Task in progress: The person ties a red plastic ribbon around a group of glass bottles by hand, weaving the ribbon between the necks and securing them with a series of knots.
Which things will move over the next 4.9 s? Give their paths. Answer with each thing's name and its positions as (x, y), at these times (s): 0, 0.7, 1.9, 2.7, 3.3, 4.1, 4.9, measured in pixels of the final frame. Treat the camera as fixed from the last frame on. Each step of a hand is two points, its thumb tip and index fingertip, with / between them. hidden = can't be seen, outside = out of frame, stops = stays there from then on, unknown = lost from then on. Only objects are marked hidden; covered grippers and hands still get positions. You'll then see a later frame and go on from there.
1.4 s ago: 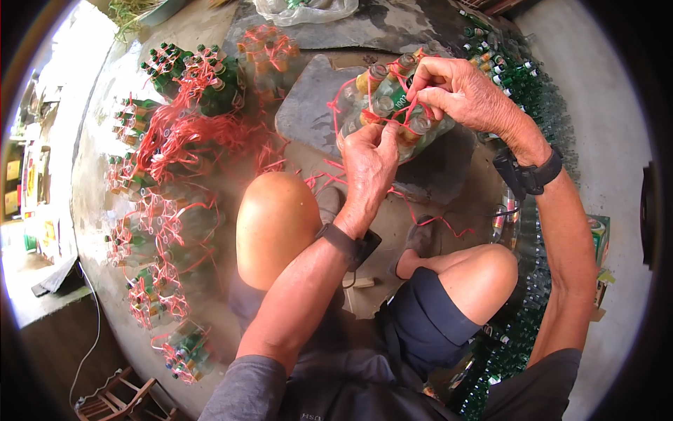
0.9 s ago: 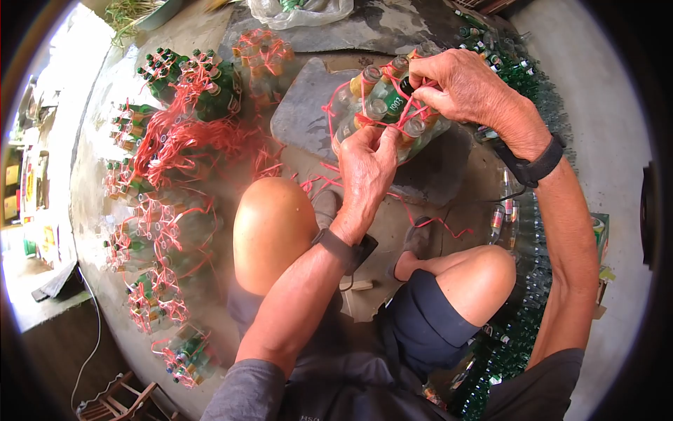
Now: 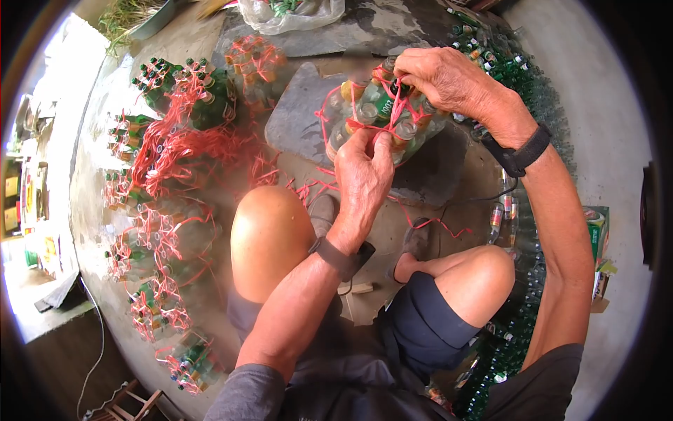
red plastic ribbon: (391, 123) (388, 123) (370, 141) (364, 141) (365, 143) (376, 151) (382, 157)
left hand: (385, 135)/(382, 135) (379, 134)/(381, 129) (361, 153)/(367, 159) (352, 159)/(358, 166) (353, 162)/(356, 170) (369, 168)/(372, 173) (377, 174)/(378, 181)
right hand: (404, 78)/(407, 73) (396, 74)/(393, 69) (390, 119)/(399, 78) (400, 127)/(397, 81) (397, 119)/(398, 90) (393, 133)/(385, 95) (372, 127)/(370, 109)

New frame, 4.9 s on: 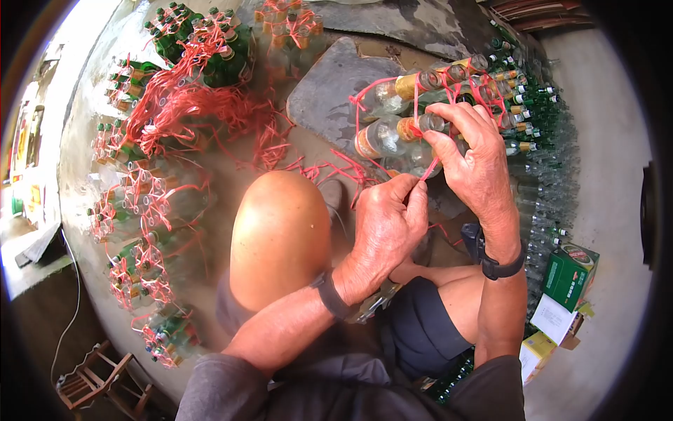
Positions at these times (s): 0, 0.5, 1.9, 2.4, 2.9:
red plastic ribbon: (430, 168) (434, 172) (444, 146) (454, 141) (429, 114)
left hand: (421, 185)/(419, 192) (427, 188)/(424, 196) (430, 154)/(424, 151) (446, 131)/(437, 128) (432, 87)/(423, 84)
right hand: (432, 135)/(434, 115) (430, 137)/(436, 115) (463, 147)/(471, 120) (465, 144)/(480, 115) (463, 148)/(475, 112)

